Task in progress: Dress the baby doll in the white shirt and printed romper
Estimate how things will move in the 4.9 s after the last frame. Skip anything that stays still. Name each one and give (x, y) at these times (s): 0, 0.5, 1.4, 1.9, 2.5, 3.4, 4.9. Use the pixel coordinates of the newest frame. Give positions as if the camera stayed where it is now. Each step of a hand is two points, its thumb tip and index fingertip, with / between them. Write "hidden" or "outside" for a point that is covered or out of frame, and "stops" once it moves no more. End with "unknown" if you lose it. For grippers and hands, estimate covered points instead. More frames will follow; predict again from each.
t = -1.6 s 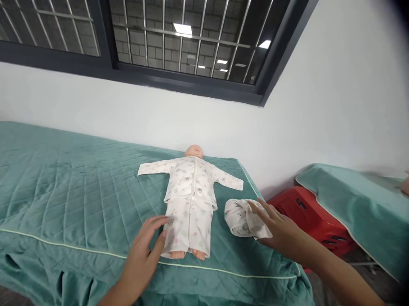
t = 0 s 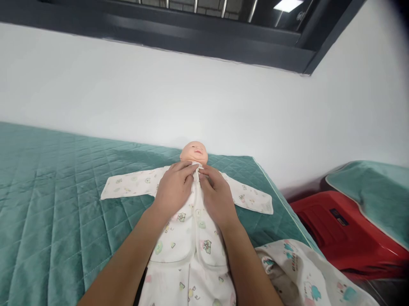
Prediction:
white buttoned baby shirt: (194, 212) (192, 213) (192, 216) (194, 218) (190, 221) (189, 223) (214, 205)
left hand: (189, 173)/(200, 166) (190, 175)/(199, 174) (201, 186)/(201, 185) (202, 187)/(203, 187) (195, 212)/(198, 212) (195, 219)/(197, 214) (177, 173)/(172, 173)
right hand: (202, 175)/(195, 170) (208, 177)/(206, 173) (206, 187)/(200, 187) (217, 190)/(209, 187) (201, 210)/(201, 191) (200, 212)/(199, 193) (222, 179)/(220, 183)

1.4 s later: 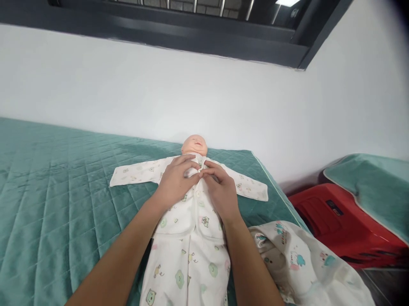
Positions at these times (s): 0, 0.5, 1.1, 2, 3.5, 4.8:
white buttoned baby shirt: (193, 199) (195, 201) (191, 202) (191, 204) (213, 190) (152, 191)
left hand: (201, 172)/(201, 171) (202, 173)/(203, 173) (195, 192)/(198, 193) (195, 197)/(197, 195) (179, 161)/(174, 162) (148, 163)/(153, 156)
right hand: (206, 173)/(200, 173) (215, 175)/(208, 173) (201, 191)/(200, 175) (200, 193)/(199, 177) (220, 166)/(218, 170) (221, 175)/(219, 165)

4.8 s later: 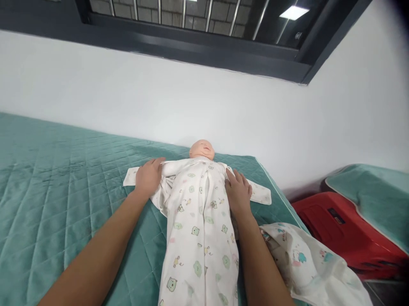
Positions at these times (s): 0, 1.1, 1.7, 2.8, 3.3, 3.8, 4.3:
white buttoned baby shirt: (162, 192) (236, 195) (162, 197) (169, 194) (169, 197) (168, 198) (237, 195)
left hand: (160, 165)/(164, 159) (164, 168)/(169, 162) (163, 166)/(165, 166) (155, 169)/(159, 166) (160, 171)/(163, 164) (172, 172)/(171, 163) (161, 170)/(161, 163)
right hand: (228, 180)/(226, 170) (248, 170)/(242, 167) (168, 170)/(167, 165) (175, 167)/(177, 162) (201, 154)/(197, 154) (234, 175)/(230, 169) (246, 175)/(241, 170)

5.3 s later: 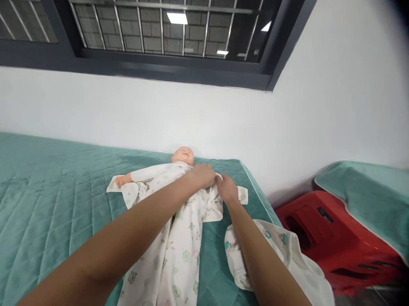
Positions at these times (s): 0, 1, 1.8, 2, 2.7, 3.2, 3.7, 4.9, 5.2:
baby doll: (174, 194) (170, 202) (163, 200) (167, 205) (177, 180) stops
printed baby pants: (171, 249) (171, 249) (171, 249) (171, 249) (171, 249) (165, 232) (164, 229) (159, 243) (161, 246)
left hand: (208, 184)/(210, 181) (205, 179)/(207, 175) (200, 172)/(203, 166) (203, 177)/(205, 171) (156, 196)/(145, 183) (163, 177)/(153, 168) (178, 167)/(173, 159) (172, 178)/(168, 185) (160, 182)/(157, 192)
right hand: (218, 176)/(216, 180) (222, 176)/(220, 178) (223, 175)/(220, 173) (223, 177)/(222, 171) (214, 180)/(210, 170) (196, 180)/(196, 177) (194, 182)/(191, 176) (175, 188)/(183, 185) (176, 191)/(186, 194)

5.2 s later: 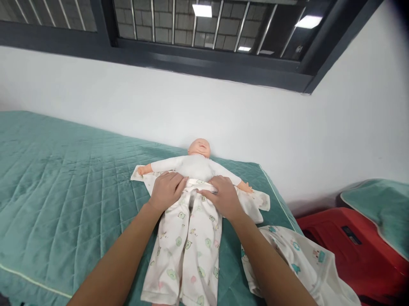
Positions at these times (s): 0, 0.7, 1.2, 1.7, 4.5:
left hand: (186, 178)/(180, 187) (172, 197)/(172, 195) (179, 186)/(181, 185) (170, 221)/(172, 217) unknown
right hand: (200, 189)/(210, 193) (209, 203)/(217, 216) (203, 213)/(208, 209) (204, 212)/(209, 212) unknown

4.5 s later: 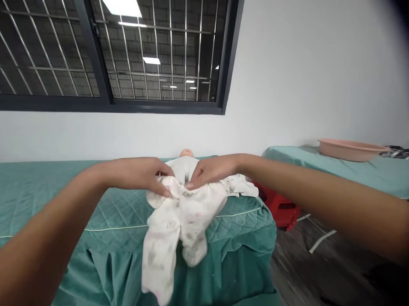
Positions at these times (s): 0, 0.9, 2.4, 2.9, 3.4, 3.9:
baby doll: (185, 167) (185, 167) (171, 161) (130, 164) (124, 165) (124, 165)
white buttoned baby shirt: (212, 167) (212, 167) (212, 167) (212, 167) (212, 167) (183, 171)
printed baby pants: (180, 219) (183, 168) (161, 187) (161, 187) (161, 187) (173, 196)
right hand: (186, 189)/(197, 190) (199, 119)/(195, 134) (171, 146)/(176, 147) (131, 148)/(132, 148) (154, 153)/(158, 160) (185, 160)/(186, 162)

